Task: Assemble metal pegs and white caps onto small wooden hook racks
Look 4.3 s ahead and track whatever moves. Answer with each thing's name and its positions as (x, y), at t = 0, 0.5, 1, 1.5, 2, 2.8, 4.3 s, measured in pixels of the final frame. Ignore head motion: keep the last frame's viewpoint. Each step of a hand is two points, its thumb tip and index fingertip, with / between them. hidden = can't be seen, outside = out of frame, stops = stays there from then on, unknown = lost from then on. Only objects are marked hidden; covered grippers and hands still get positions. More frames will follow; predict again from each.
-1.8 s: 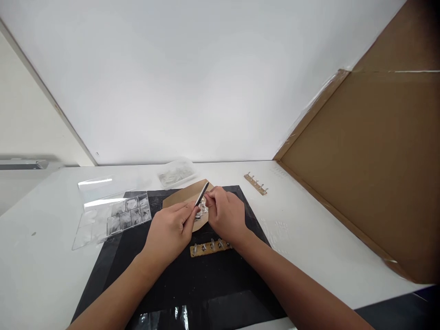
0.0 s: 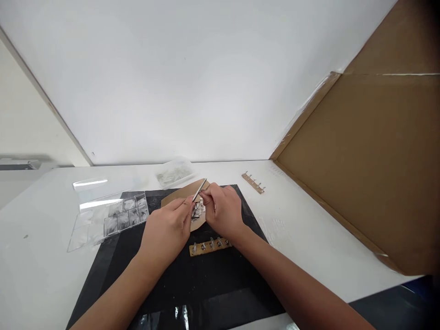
black nail file: (198, 192) (199, 191) (198, 190) (199, 191) (200, 191) (191, 193) (194, 204)
small translucent nail-tip cap: (200, 193) (201, 192) (202, 188) (204, 187) (200, 196) (215, 192) (211, 217)
left hand: (192, 206)/(195, 206) (191, 208)/(194, 206) (190, 207)/(193, 205) (192, 208)/(197, 201) (194, 206)/(200, 202) (186, 201)/(187, 186) (209, 220)/(209, 216)
right hand: (203, 194)/(205, 203) (203, 192)/(205, 202) (202, 192)/(204, 202) (205, 188)/(207, 199) (204, 192)/(206, 202) (214, 193)/(215, 196) (201, 230)/(220, 218)

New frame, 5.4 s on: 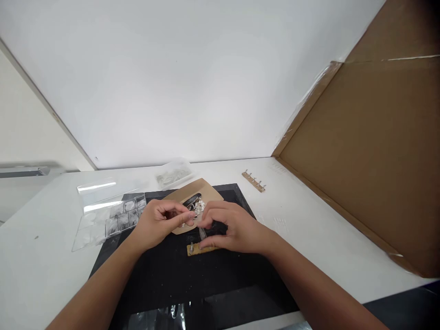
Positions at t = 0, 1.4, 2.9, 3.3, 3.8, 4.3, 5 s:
wooden rack with five metal pegs: (206, 247) (205, 247) (208, 245) (206, 248) (197, 249) stops
small translucent nail-tip cap: (202, 233) (200, 242) stops
left hand: (194, 213)/(193, 217) (187, 225)/(187, 185) (179, 216)/(173, 191) (177, 214)/(169, 189) (177, 215)/(169, 183) (177, 215)/(175, 186) (173, 209)/(177, 184)
right hand: (200, 251)/(203, 235) (200, 262)/(200, 241) (205, 260)/(200, 242) (203, 257)/(203, 248) (203, 249)/(204, 249) (203, 248)/(207, 256) (204, 247)/(207, 252)

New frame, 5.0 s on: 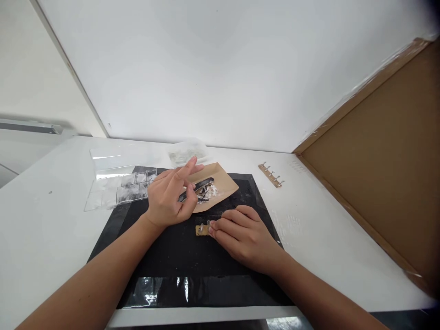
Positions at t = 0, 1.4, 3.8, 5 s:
wooden rack with five metal pegs: (206, 229) (218, 231) hidden hidden
left hand: (190, 186)/(202, 159) (202, 186)/(205, 185) (185, 181)/(175, 167) (182, 180)/(173, 167)
right hand: (215, 229)/(218, 235) (259, 204)/(251, 207) unknown

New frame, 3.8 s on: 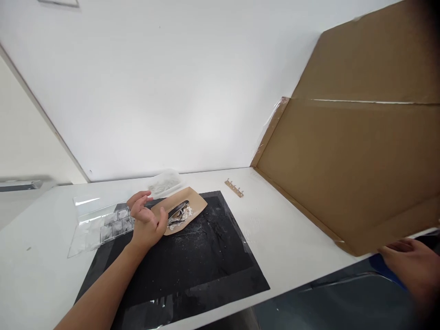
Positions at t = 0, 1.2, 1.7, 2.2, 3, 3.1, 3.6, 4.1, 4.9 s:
wooden rack with five metal pegs: (234, 188) (234, 188) (234, 188) (234, 188) (234, 188) (234, 188) (234, 189) (232, 184) (190, 255)
left hand: (162, 209)/(150, 199) (160, 208)/(149, 200) (166, 208)/(168, 205) (168, 213)/(186, 207) (173, 220)/(178, 216) (172, 220)/(172, 225) (169, 217)/(172, 225) (169, 216)/(174, 218) (165, 211)/(162, 200)

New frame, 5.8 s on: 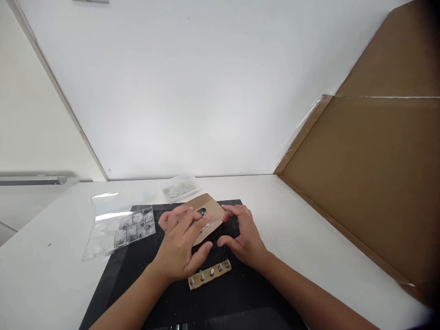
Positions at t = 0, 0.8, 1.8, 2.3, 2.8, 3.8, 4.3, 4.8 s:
left hand: (206, 240)/(212, 217) (216, 242)/(225, 230) (218, 238)/(221, 233) (199, 220)/(200, 226) (174, 217)/(183, 191) (178, 210)/(175, 186) (165, 200)/(163, 190) (136, 200)/(146, 190)
right hand: (216, 234)/(223, 207) (216, 233)/(225, 202) (216, 226)/(225, 201) (260, 187)/(258, 192) (287, 195)/(286, 180) (258, 203)/(261, 184) (261, 200)/(258, 191) (264, 195)/(263, 195)

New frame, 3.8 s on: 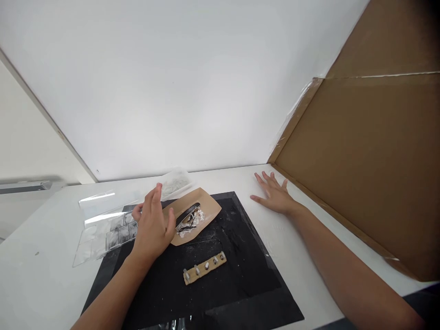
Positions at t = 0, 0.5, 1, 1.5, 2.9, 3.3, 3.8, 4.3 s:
left hand: (170, 208)/(163, 184) (155, 199)/(152, 189) (125, 201)/(135, 189) (146, 204)/(146, 194) (152, 208)/(142, 185) (147, 205)/(138, 188) stops
right hand: (252, 194)/(254, 175) (254, 191)/(252, 182) (257, 186)/(257, 185) (261, 181)/(259, 189) (202, 182)/(193, 174) (157, 194)/(157, 191) (167, 194)/(166, 189) (171, 186)/(172, 183)

